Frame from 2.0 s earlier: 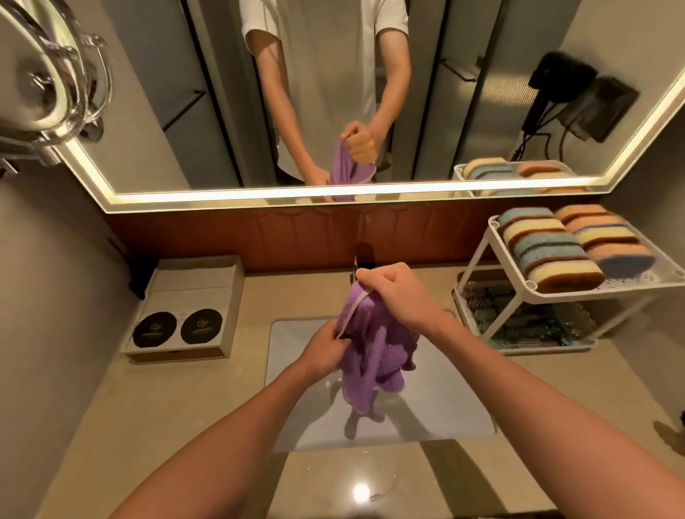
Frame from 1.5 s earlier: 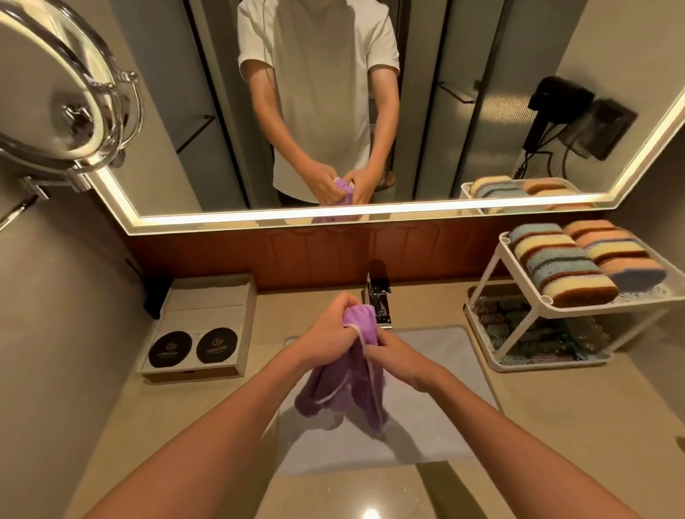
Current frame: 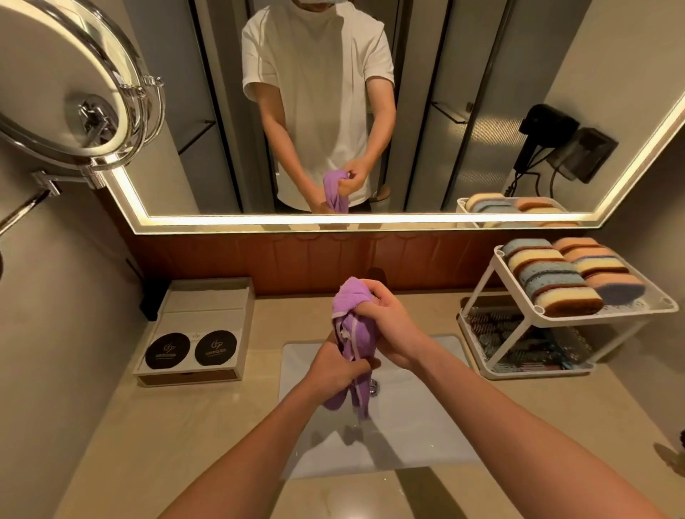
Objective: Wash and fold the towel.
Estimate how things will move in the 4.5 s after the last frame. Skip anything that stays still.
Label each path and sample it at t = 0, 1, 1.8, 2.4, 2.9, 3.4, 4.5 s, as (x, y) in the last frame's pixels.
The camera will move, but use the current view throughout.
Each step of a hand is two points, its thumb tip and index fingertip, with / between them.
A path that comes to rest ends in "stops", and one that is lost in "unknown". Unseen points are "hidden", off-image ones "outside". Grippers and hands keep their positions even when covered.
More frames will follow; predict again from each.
purple towel: (354, 337) (352, 358) (363, 339) (365, 344) (369, 358) (368, 348) (370, 357)
left hand: (376, 363)/(363, 340) (356, 334)/(350, 307) (383, 350)/(365, 321) (364, 365)/(365, 370) (365, 393)/(363, 350) (365, 367)/(368, 360) (364, 372)/(370, 352)
right hand: (348, 309)/(348, 290) (353, 342)/(350, 318) (370, 311)/(352, 315) (375, 358)/(384, 301) (365, 361)/(375, 353) (379, 365)/(385, 314) (374, 374)/(370, 346)

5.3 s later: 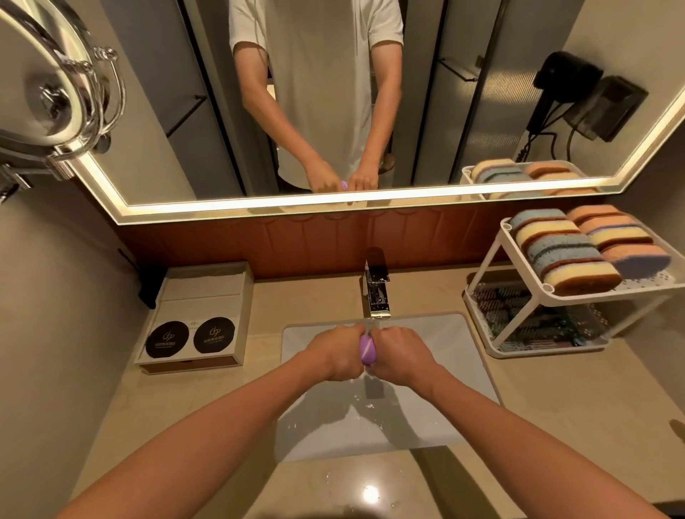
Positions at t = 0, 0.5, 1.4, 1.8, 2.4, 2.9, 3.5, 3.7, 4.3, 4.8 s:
purple towel: (367, 350) (365, 351) (364, 352) (362, 356) (363, 339) (376, 346) (368, 333) (365, 331) (365, 354) (376, 366)
left hand: (359, 363)/(362, 344) (353, 353)/(364, 332) (353, 362)/(355, 343) (355, 365)/(354, 334) (377, 351)/(366, 331) (386, 338)/(376, 319) (346, 331)/(333, 310) (352, 320)/(362, 323) (371, 307)/(387, 325) (368, 299)/(378, 309)
right hand: (371, 359)/(371, 342) (368, 367)/(372, 363) (371, 356)/(370, 342) (368, 363)/(371, 352) (371, 344)/(365, 336) (376, 306)/(375, 306) (372, 293)/(365, 297) (372, 290)/(372, 283) (390, 288)/(391, 270) (380, 363)/(373, 366)

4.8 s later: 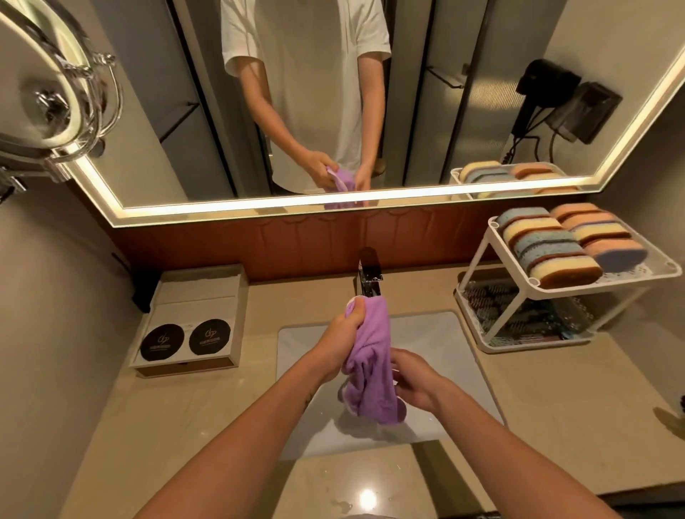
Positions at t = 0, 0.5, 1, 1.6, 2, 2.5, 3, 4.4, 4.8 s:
purple towel: (371, 361) (360, 375) (361, 339) (354, 351) (354, 346) (355, 346) (362, 367) (362, 343) (368, 340)
left hand: (363, 295)/(373, 306) (323, 296)/(339, 319) (292, 310)/(303, 327) (269, 313)/(260, 309) (287, 324)/(286, 302) (280, 315)/(273, 323) (332, 325)/(336, 345) (315, 300)/(323, 310) (299, 286)/(339, 304)
right hand: (375, 359)/(368, 362) (372, 352)/(364, 357) (416, 314)/(403, 303) (421, 316)/(421, 301) (425, 308)/(422, 307) (429, 305)/(432, 312) (390, 324)/(388, 339) (395, 315)/(380, 318) (386, 298)/(369, 292)

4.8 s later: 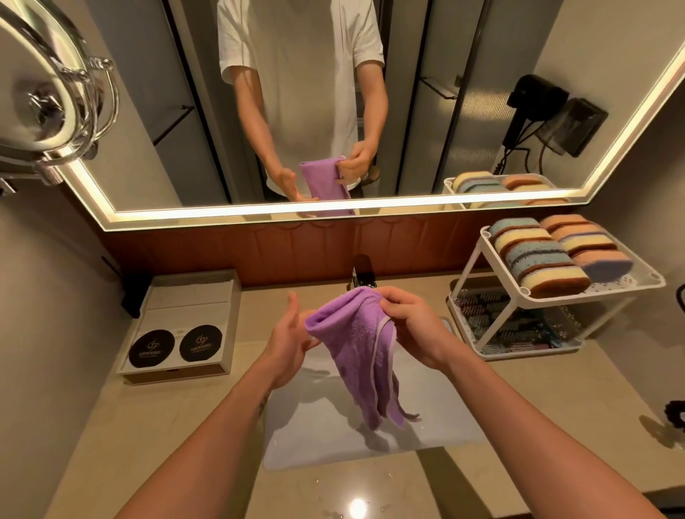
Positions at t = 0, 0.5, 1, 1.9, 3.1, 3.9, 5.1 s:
purple towel: (362, 348) (369, 346) (367, 355) (356, 376) (331, 404) (325, 369) (554, 406)
left hand: (293, 293)/(333, 311) (357, 343)/(353, 329) (354, 324)/(353, 313) (343, 387)/(302, 339) (314, 345)/(304, 358) (308, 352)/(330, 345) (534, 376)/(549, 381)
right hand: (380, 306)/(363, 299) (405, 294)/(390, 285) (413, 281)/(377, 291) (373, 357)/(371, 323) (330, 373)/(342, 391) (370, 352)/(373, 336) (581, 386)/(574, 370)

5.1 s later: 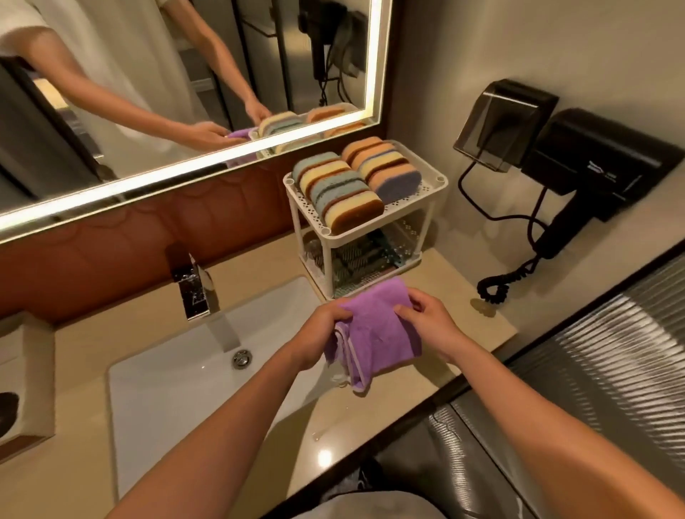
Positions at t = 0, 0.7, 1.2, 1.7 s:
purple towel: (375, 332) (414, 327) (407, 324) (410, 322)
left hand: (350, 312)/(365, 311) (380, 304)/(382, 296) (398, 348)/(395, 320) (393, 337)/(394, 315)
right hand: (395, 304)/(389, 291) (428, 305)/(423, 294) (405, 358)/(409, 317) (403, 347)/(408, 313)

